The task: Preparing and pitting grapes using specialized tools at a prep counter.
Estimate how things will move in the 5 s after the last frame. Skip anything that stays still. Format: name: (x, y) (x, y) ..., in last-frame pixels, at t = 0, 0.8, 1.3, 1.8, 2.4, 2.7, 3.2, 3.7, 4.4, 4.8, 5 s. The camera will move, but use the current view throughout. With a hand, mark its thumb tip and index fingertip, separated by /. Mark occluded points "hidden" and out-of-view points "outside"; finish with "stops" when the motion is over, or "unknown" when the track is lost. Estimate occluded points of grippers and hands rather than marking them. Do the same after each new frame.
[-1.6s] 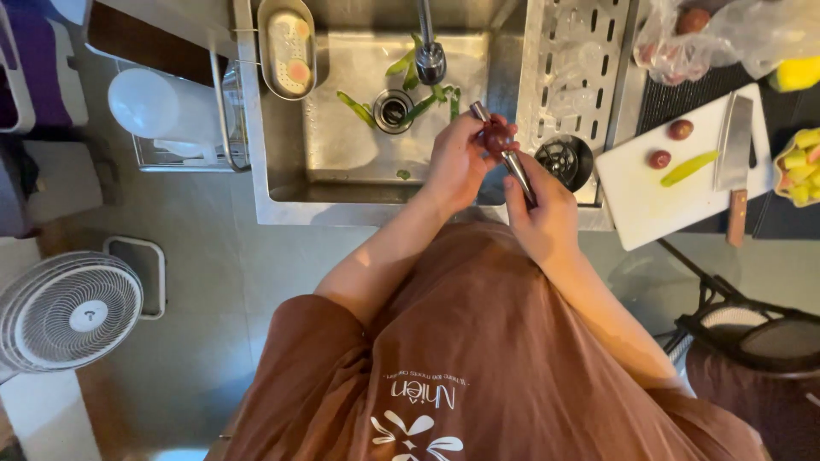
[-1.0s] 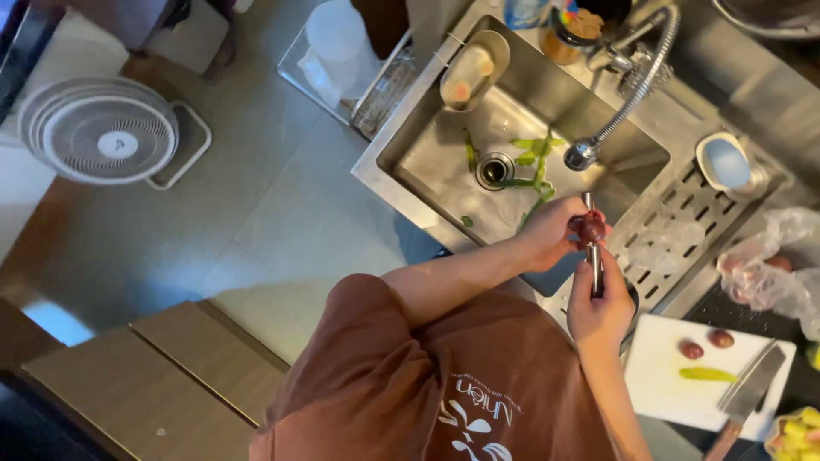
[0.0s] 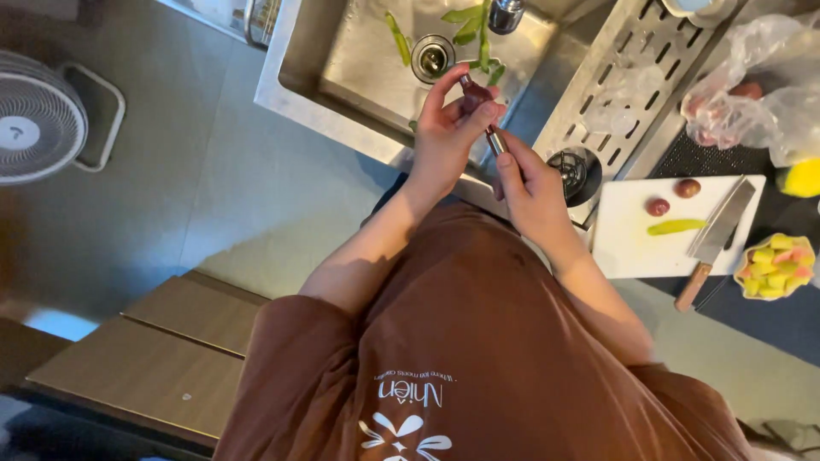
steel tube pitter: (492, 134) (566, 146) (722, 143) (711, 143) (698, 142) stops
wooden-handled kitchen knife: (716, 237) (716, 237) (716, 237) (716, 237) (654, 132) (650, 140) (631, 148) (600, 145) (579, 122) (584, 165) (595, 160)
dark red grape: (477, 100) (490, 79) (519, 116) (539, 129) (547, 140) (548, 139) (544, 137) stops
left hand: (489, 110)/(469, 67) (501, 96)/(497, 52) (520, 127)/(524, 97) (548, 142)/(536, 120) (545, 152)/(550, 136) (546, 154)/(550, 138) (540, 152)/(545, 136) (538, 150)/(546, 135) (536, 153)/(546, 139) (534, 153)/(541, 140) (532, 155)/(541, 131)
right hand: (501, 157)/(500, 129) (553, 186)/(557, 173) (663, 171)/(671, 171) (656, 110)/(665, 103) (612, 179)/(637, 167) (601, 181)/(614, 173) (585, 189)/(592, 167) (572, 192)/(571, 177) (554, 178)/(555, 167) (570, 217)/(573, 204) (573, 210)/(576, 198)

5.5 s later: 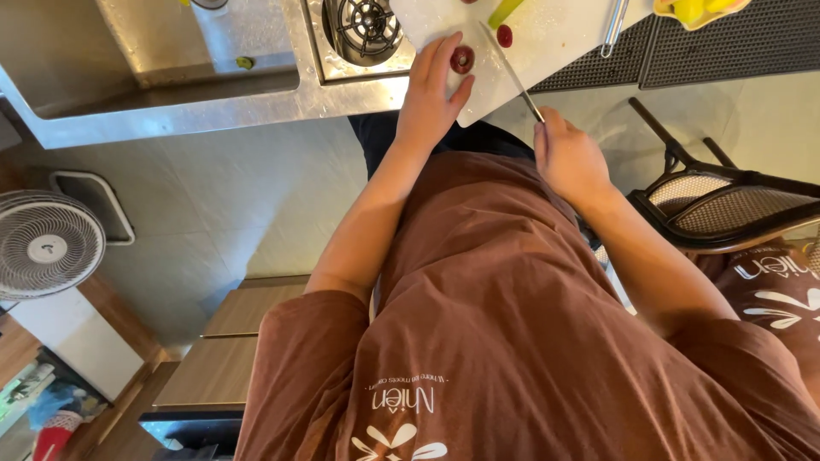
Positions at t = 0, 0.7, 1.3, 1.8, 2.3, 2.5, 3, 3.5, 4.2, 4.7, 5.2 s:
wooden-handled kitchen knife: (514, 73) (493, 75) (492, 73) (492, 73) (491, 73) (492, 73) (511, 96) (581, 28) (571, 26) (473, 78) (472, 75)
dark red grape: (461, 59) (475, 54) (477, 53) (476, 54) (475, 57) (477, 57) (472, 55) (480, 62) (459, 59) stops
left hand: (470, 79)/(459, 37) (472, 74)/(462, 52) (474, 73)/(464, 54) (472, 73)/(463, 54) (472, 75)/(463, 56) (473, 76)/(465, 57) (469, 73)/(459, 51) (483, 76)/(480, 41) (463, 76)/(451, 51) (452, 69)/(443, 52) (454, 71)/(444, 52)
right hand: (538, 128)/(541, 114) (524, 127)/(525, 110) (526, 126)/(527, 111) (524, 125)/(527, 111) (525, 124)/(528, 109) (526, 124)/(529, 108) (541, 140)/(544, 126) (569, 64)/(603, 19) (556, 76)/(570, 50) (501, 125)/(504, 112) (501, 126)/(504, 112)

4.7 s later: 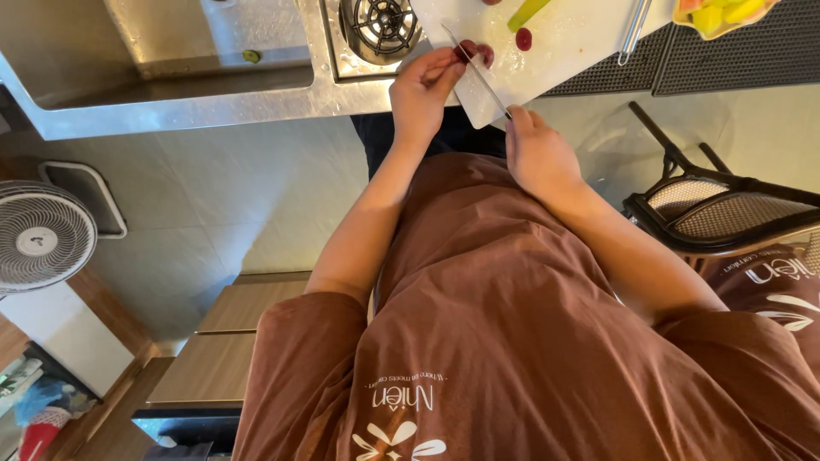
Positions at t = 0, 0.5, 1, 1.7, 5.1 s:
wooden-handled kitchen knife: (482, 78) (480, 74) (481, 75) (490, 80) outside
dark red grape: (465, 51) (465, 52) (467, 53) (447, 62) outside
red grape half: (486, 54) (486, 54) (486, 54) (486, 54) outside
left hand: (460, 68)/(452, 50) (463, 70)/(453, 50) (465, 72)/(454, 53) (458, 83)/(442, 61) outside
right hand: (509, 126)/(512, 113) (509, 127)/(512, 113) (509, 128)/(514, 114) (507, 123)/(512, 101) outside

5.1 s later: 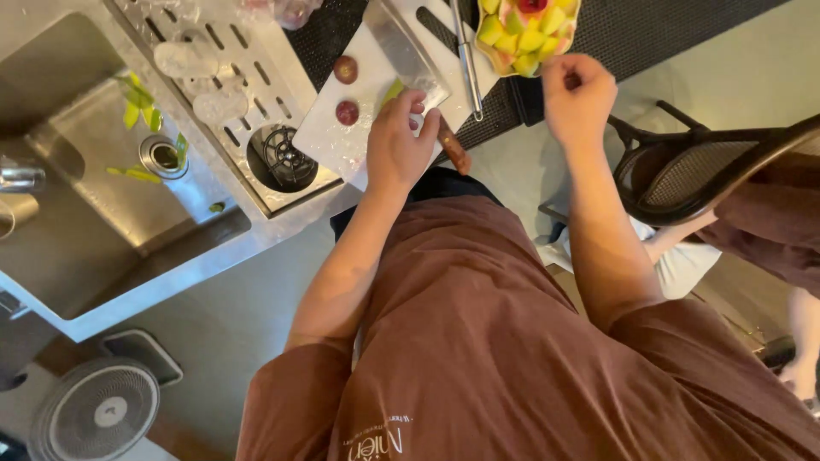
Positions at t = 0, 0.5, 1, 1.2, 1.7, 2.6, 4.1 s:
steel tube pitter: (466, 58) (409, 34) (438, 71) (437, 95) (367, 120) (281, 136) (274, 144)
red grape half: (571, 81) (564, 44) (556, 5) outside outside hidden hidden
left hand: (437, 112)/(423, 97) (449, 85)/(420, 68) (458, 90)/(426, 61) (447, 123)/(435, 85) (359, 140)/(380, 111) (253, 105)/(269, 81) (253, 108)/(274, 99)

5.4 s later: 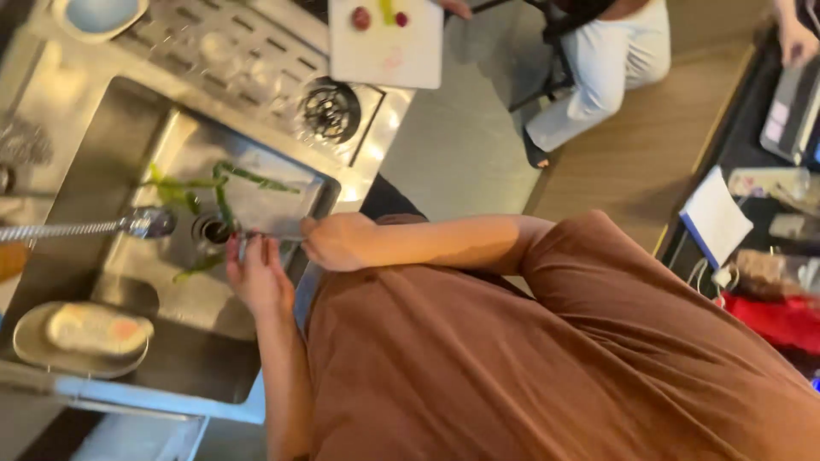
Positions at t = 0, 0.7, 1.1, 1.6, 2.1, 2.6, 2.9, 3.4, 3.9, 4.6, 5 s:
steel tube pitter: (279, 237) (283, 239) (281, 241) (272, 249) (280, 284) (286, 281) (289, 277) (294, 279) (297, 279) (289, 282) (289, 276)
left hand: (253, 243)/(241, 235) (255, 232)/(261, 232) (249, 231)/(259, 234) (223, 255)/(234, 250) (244, 301)/(245, 290) (249, 307)/(243, 296) (247, 301)/(241, 293) (255, 306)/(251, 289) (255, 307)/(254, 292) (266, 313)/(262, 304) (258, 309)/(251, 305)
right hand: (305, 248)/(316, 234) (318, 256)/(318, 240) (310, 257)/(316, 241) (306, 259)/(313, 245) (319, 278)/(315, 261) (320, 274)/(321, 259) (326, 274)/(327, 258) (329, 277)/(330, 261) (332, 273)/(332, 258) (318, 275)/(314, 260) (310, 273)/(301, 258)

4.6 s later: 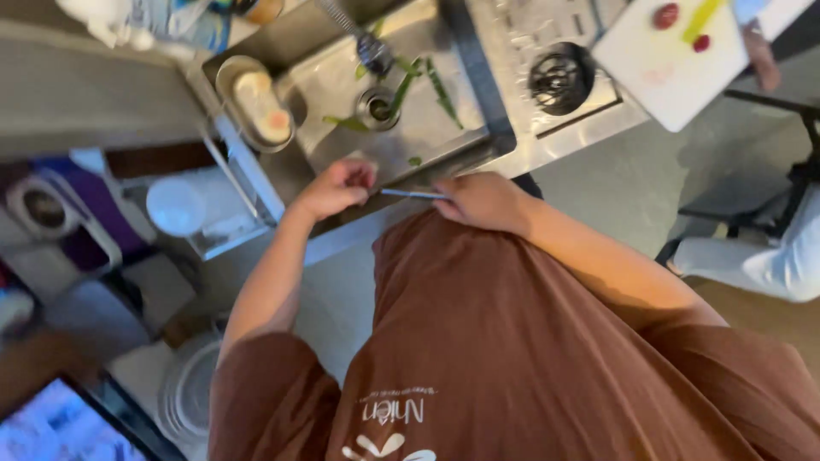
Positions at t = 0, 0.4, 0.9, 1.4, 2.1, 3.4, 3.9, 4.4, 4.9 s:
steel tube pitter: (413, 195) (415, 190) (417, 187) (417, 186) (432, 175) (416, 181) (416, 168) (409, 159) (438, 156)
left hand: (365, 199)/(370, 190) (367, 191)/(366, 184) (369, 187)/(366, 179) (367, 186)/(363, 180) (372, 167)/(374, 155) (362, 170)/(371, 161) (373, 158)/(377, 147) (388, 149)/(378, 131) (379, 144)/(381, 131)
right hand: (439, 211)/(445, 196) (438, 204)/(439, 185) (442, 202)/(443, 183) (442, 200)/(442, 179) (456, 192)/(456, 185) (459, 200)/(464, 211) (437, 191)/(444, 195) (429, 192)/(439, 186) (469, 181)/(473, 174)

